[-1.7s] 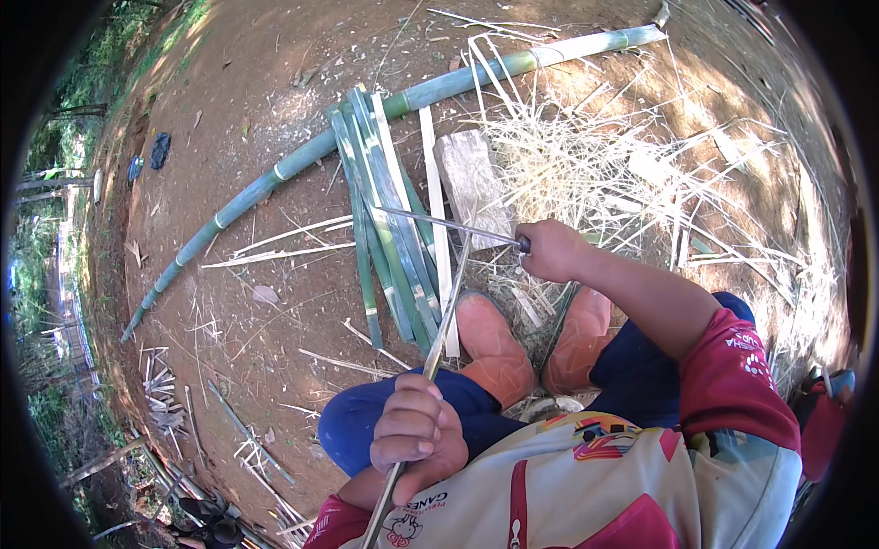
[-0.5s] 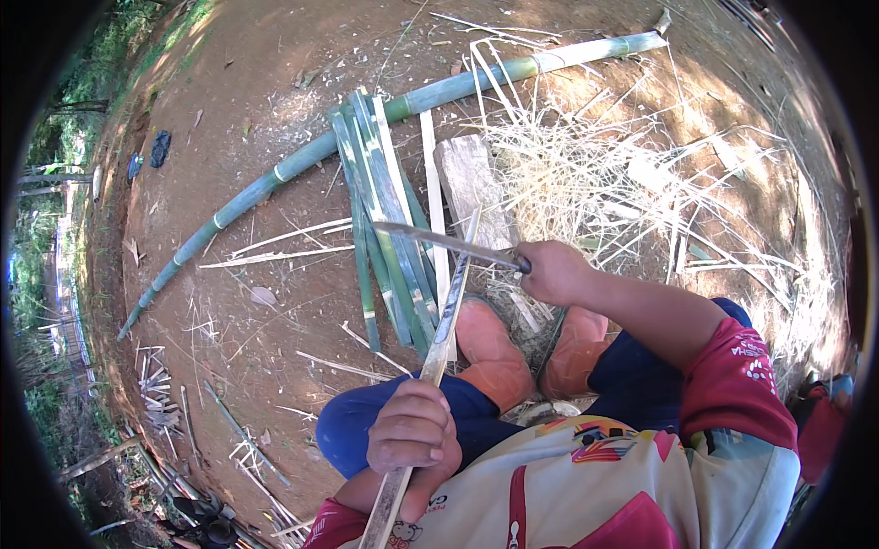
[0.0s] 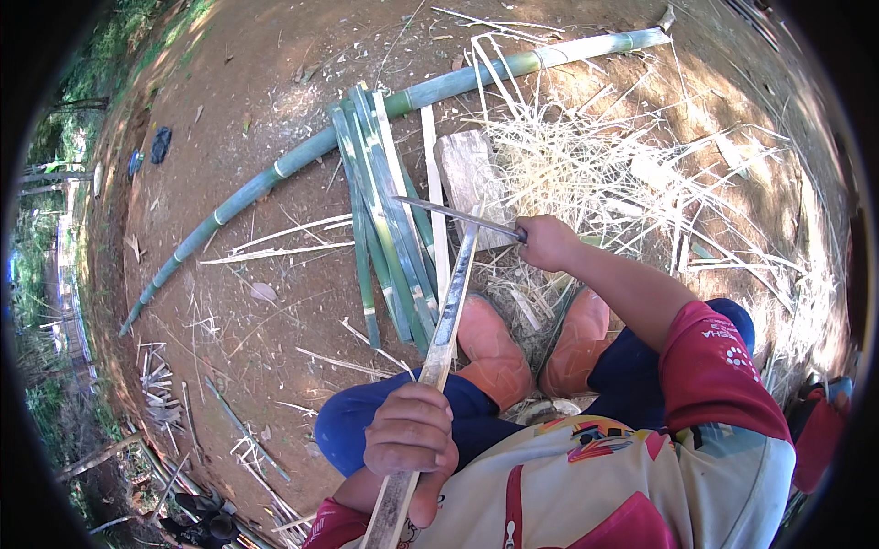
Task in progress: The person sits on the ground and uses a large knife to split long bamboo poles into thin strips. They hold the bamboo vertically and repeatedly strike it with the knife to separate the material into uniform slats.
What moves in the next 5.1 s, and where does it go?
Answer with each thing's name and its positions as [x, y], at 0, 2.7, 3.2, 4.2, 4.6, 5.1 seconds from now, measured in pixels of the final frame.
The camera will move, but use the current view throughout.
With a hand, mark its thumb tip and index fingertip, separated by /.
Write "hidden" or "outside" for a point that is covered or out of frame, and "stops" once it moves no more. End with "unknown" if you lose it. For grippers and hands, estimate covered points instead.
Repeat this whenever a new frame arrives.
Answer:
large knife with holes in the blade and a wooden handle: [471, 220] [528, 337] [609, 301] [583, 312] [595, 311] [623, 335]
split bamboo slat with a dark-stained inner face: [441, 346] [302, 430] [438, 95] [382, 197] [427, 189] [521, 143]
left hand: [422, 530]/[435, 458] [145, 499]/[182, 491] unknown
right hand: [525, 249]/[525, 238] [538, 409]/[547, 366] [566, 378]/[579, 357] [555, 402]/[573, 370] [564, 394]/[582, 362] [569, 402]/[579, 379]

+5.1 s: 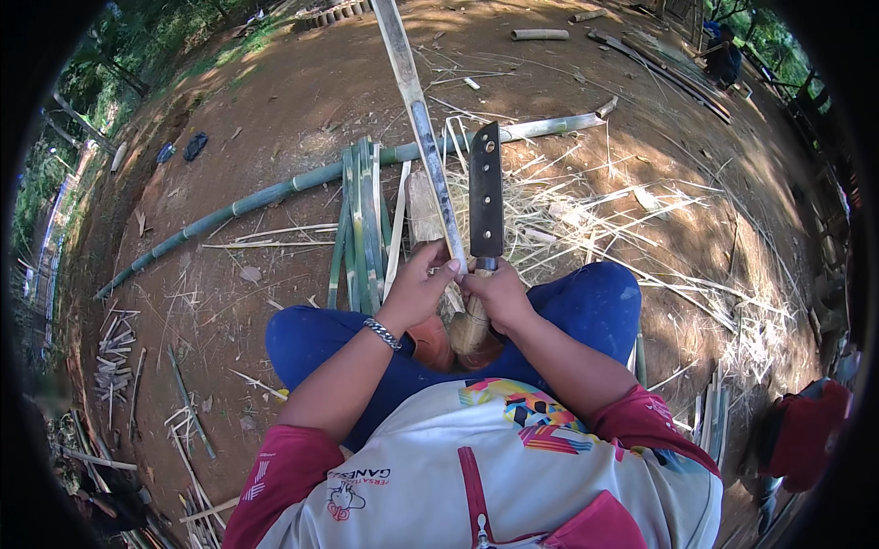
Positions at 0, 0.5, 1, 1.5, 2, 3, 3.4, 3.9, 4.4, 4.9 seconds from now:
large knife with holes in the blade and a wooden handle: [486, 226] [495, 225] [488, 231] [480, 237] [476, 236] [484, 247] [477, 245] [475, 245] [473, 241] [479, 227]
split bamboo slat with a dark-stained inner face: [415, 110] [357, 152] [379, 190] [398, 209] [420, 251] [457, 247] [454, 238] [455, 256] [452, 254] [459, 236]
left hand: [456, 261]/[457, 251] [376, 221]/[389, 215] [378, 227]/[396, 234] [405, 258]/[416, 259] [401, 298]/[421, 289] [435, 312]/[442, 306] unknown
right hand: [456, 277]/[465, 271] [473, 275]/[477, 260] [469, 280]/[472, 266] [466, 284]/[470, 273] [461, 290]/[465, 280] [457, 282]/[456, 280] [453, 284]/[452, 283] [454, 291]/[458, 290] [450, 294]/[457, 285] [456, 282]/[464, 274]

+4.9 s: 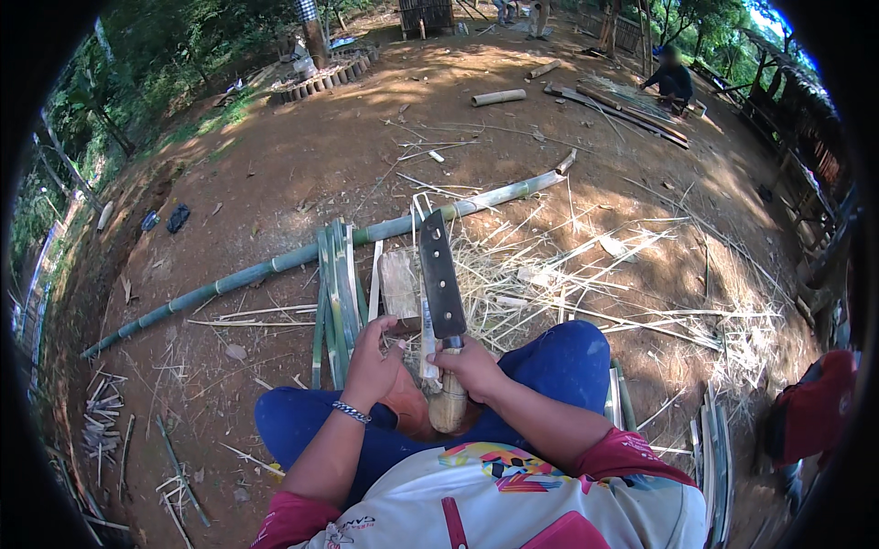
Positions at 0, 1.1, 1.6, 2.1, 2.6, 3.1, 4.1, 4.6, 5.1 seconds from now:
large knife with holes in the blade and a wooden handle: [445, 305] [480, 302] [448, 314] [365, 328] [343, 346] [363, 332] [334, 365] [341, 355] [350, 348]
split bamboo slat with a dark-stained inner face: [427, 316] [300, 290] [327, 306] [346, 314] [346, 328] [357, 324] [364, 317] [365, 313] [360, 332]
left hand: [399, 344]/[392, 321] [281, 288]/[283, 272] [255, 368]/[279, 318] [284, 395]/[306, 356] [293, 402]/[306, 371] [291, 391]/[304, 374] [309, 371]/[307, 379] [317, 363]/[309, 378] [319, 361]/[313, 379]
right hand: [428, 358]/[435, 350] [467, 354]/[474, 349] [454, 366]/[461, 359] [411, 371]/[418, 358] [402, 374]/[405, 362] [410, 365]/[411, 356] stops

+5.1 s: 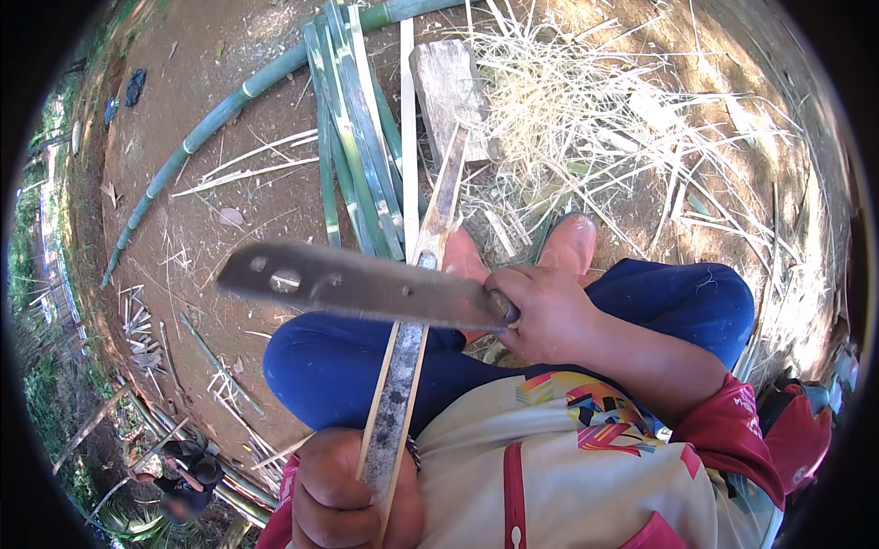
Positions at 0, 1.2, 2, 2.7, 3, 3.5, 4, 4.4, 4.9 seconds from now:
large knife with holes in the blade and a wooden handle: [385, 291] [412, 231] [399, 251] [409, 225] [419, 215] [434, 191] [417, 206] [422, 200] [431, 181]
split bamboo slat with a dark-stained inner face: [409, 334] [420, 304] [417, 302] [411, 296] [410, 294] [411, 287] [409, 279] stops
left hand: outside/[372, 546] outside outside outside outside outside outside stops
right hand: [495, 318]/[493, 294] [504, 296]/[499, 276] [501, 299]/[497, 270] [498, 279]/[496, 253] [497, 268]/[497, 244] [504, 255]/[506, 240] [492, 259]/[491, 241] [493, 253]/[493, 238] [494, 240]/[495, 229]

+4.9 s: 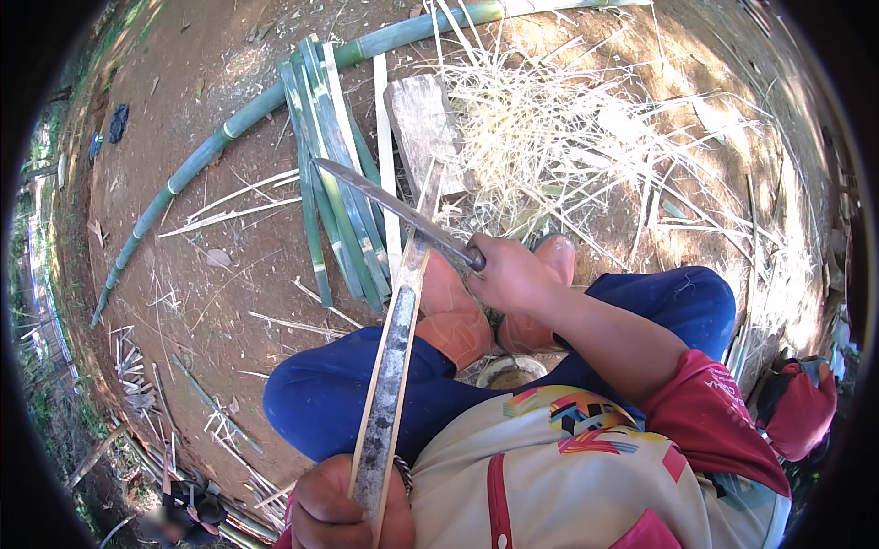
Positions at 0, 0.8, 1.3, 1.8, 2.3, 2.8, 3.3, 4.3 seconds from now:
large knife with holes in the blade and a wooden handle: [413, 218] [425, 184] [429, 182] [431, 163] [434, 150] [452, 156] [389, 307] [386, 308]
split bamboo slat with a dark-stained inner face: [402, 313] [404, 311] [405, 310] [404, 308] [399, 308] [392, 328] [407, 356] [405, 347]
right hand: [477, 272]/[477, 261] [477, 240]/[478, 228] [477, 243]/[480, 232] [474, 215]/[477, 205] [472, 204]/[478, 199] [487, 240]/[500, 226] [495, 320]/[490, 299] [492, 310]/[489, 286]

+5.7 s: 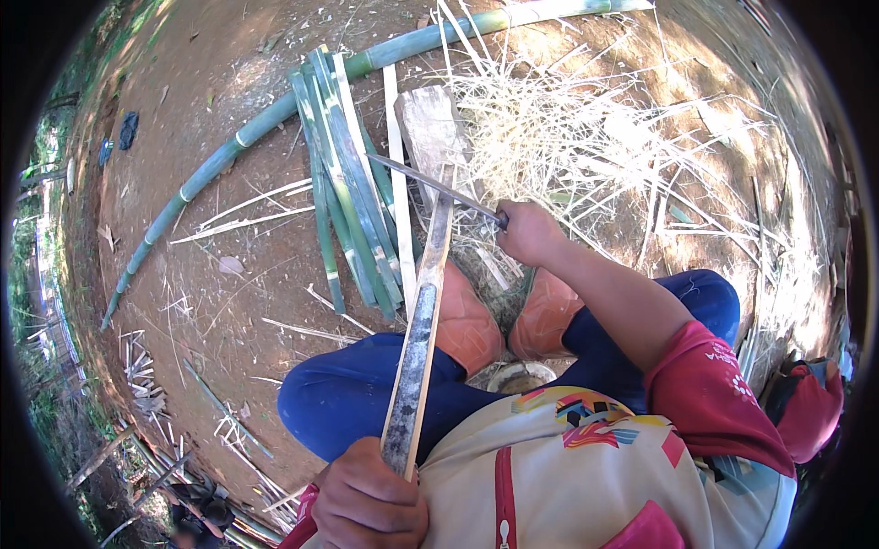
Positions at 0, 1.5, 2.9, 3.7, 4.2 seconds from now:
large knife with holes in the blade and a wooden handle: [446, 191] [400, 259] [444, 167] [496, 160] [520, 185]
split bamboo slat with a dark-stained inner face: [424, 305] [416, 327] [414, 307] [336, 322] [295, 320]
left hand: outside outside outside [235, 548]/[250, 502] [181, 488]/[179, 437]
right hand: [507, 234]/[504, 223] [487, 302]/[485, 280] [490, 214]/[492, 202] [509, 207]/[515, 208] [544, 262]/[546, 254]

